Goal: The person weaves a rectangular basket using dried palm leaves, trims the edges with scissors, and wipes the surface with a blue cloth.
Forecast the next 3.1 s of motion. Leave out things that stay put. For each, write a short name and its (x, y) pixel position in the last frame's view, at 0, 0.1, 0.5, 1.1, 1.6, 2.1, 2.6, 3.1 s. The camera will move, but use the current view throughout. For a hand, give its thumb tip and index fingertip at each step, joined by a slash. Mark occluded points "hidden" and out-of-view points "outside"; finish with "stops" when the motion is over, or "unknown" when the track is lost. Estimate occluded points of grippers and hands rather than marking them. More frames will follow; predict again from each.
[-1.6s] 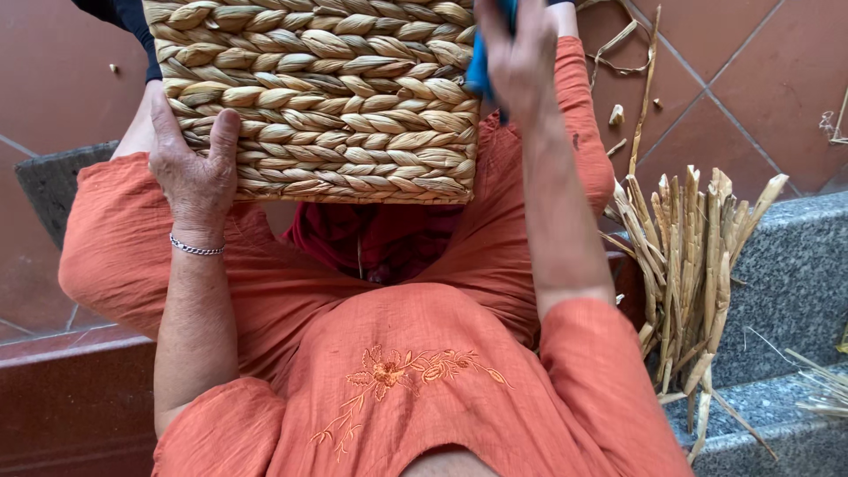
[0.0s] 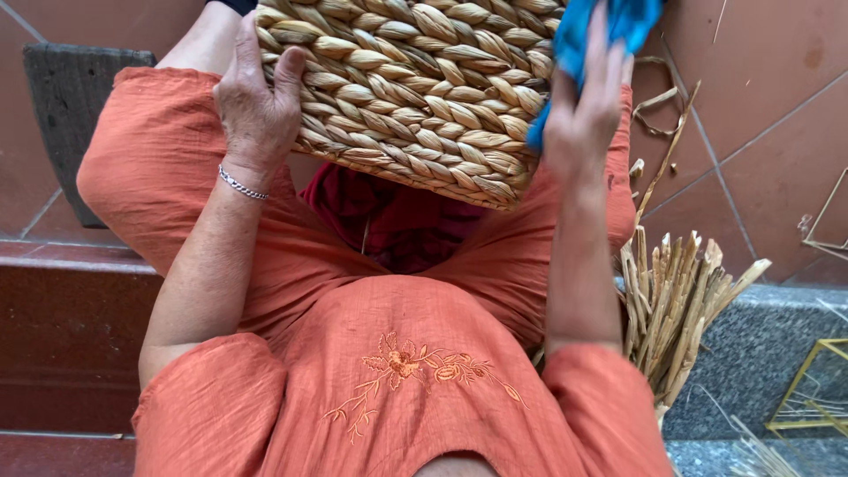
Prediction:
woven rectangular basket: (408, 82) (415, 78) (426, 76) (492, 87) (490, 87) (491, 79) (486, 72) (504, 57)
blue cloth: (594, 53) (558, 115) (590, 81) (726, 78) (624, 160) (559, 132) (643, 95) (470, 13)
left hand: (295, 53)/(256, 10) (291, 50)/(256, 9) (272, 28)/(265, 15) outside (354, 129)/(343, 93) (373, 119)/(346, 82) (371, 131)/(350, 93) (377, 135)/(357, 99)
right hand: (561, 66)/(593, 24) (523, 153)/(548, 112) (583, 90)/(619, 47) (746, 70)/(792, 26) (642, 168)/(654, 143) (512, 159)/(519, 123) (617, 101)/(621, 65) (440, 41)/(416, 0)

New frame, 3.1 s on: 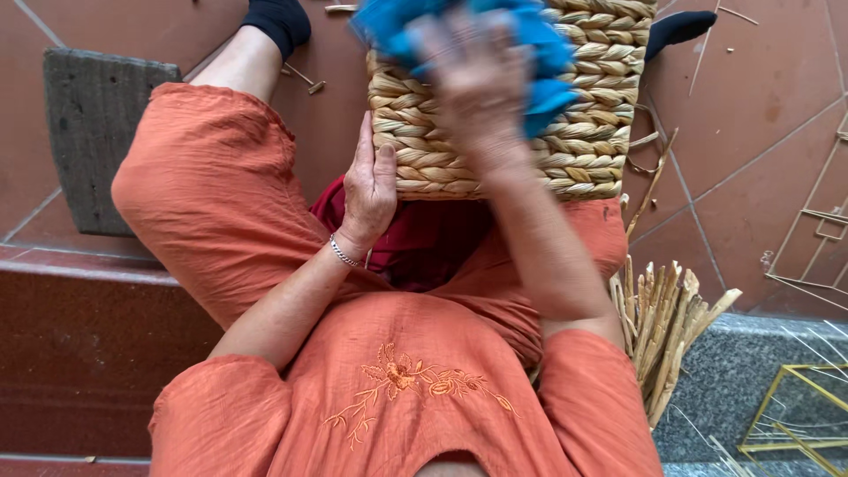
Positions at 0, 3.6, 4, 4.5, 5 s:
woven rectangular basket: (506, 86) (483, 95) (496, 93) stops
blue cloth: (477, 46) (600, 114) (424, 154) (609, 142) (609, 137)
right hand: (449, 70)/(430, 34) (565, 150)/(585, 101) (428, 181)/(402, 150) (583, 176)/(609, 134) (582, 175)/(610, 134)

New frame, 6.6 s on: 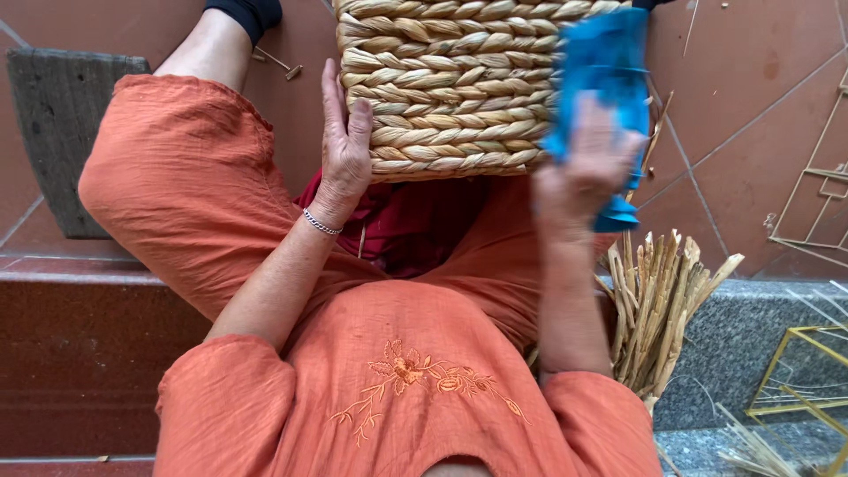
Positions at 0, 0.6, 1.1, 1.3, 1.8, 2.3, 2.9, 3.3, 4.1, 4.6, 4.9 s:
woven rectangular basket: (477, 73) (474, 82) (468, 55) (459, 39) (492, 16) (450, 44) (478, 88) (490, 98) (492, 93) (474, 111) (479, 109)
blue cloth: (603, 106) (612, 119) (456, 115) (559, 76) (625, 48) (633, 82) (664, 107) (556, 117) (413, 141) (614, 144) (406, 187)
left hand: (361, 103)/(332, 60) (345, 100)/(347, 68) (315, 105)/(327, 92) (328, 88)/(326, 82) (332, 75)/(350, 82) (286, 53)/(302, 73) (372, 127)/(320, 77) (357, 121)/(346, 84) (356, 128)/(365, 99) (355, 118)/(349, 83) (362, 128)/(355, 91)
right hand: (563, 146)/(580, 96) (596, 148)/(619, 99) (461, 160)/(434, 115) (547, 120)/(553, 67) (607, 89)/(638, 46) (614, 90)/(634, 64) (643, 124)/(681, 104) (529, 143)/(530, 87) (419, 172)/(396, 131) (587, 157)/(620, 121) (394, 214)/(378, 187)

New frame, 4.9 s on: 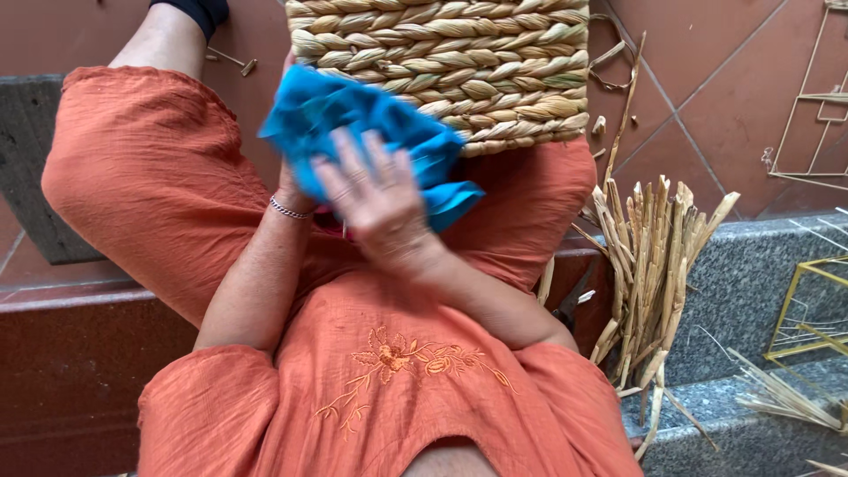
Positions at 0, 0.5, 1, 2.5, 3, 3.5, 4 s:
woven rectangular basket: (440, 56) (441, 73) (435, 37) (417, 34) (449, 49) (455, 67) (450, 71)
blue cloth: (368, 143) (596, 110) (549, 1) (554, 21) (370, 130) (526, 109) (471, 145)
left hand: (320, 91)/(306, 51) (294, 76)/(304, 44) (326, 79)/(311, 41) (311, 88)/(296, 49) (314, 107)/(327, 74) (307, 96)/(322, 63) (306, 91)/(328, 64)
right hand: (362, 175)/(338, 144) (582, 136)/(597, 90) outside (526, 63)/outside (377, 169)/(340, 133) (483, 145)/(498, 99) (461, 178)/(450, 150)

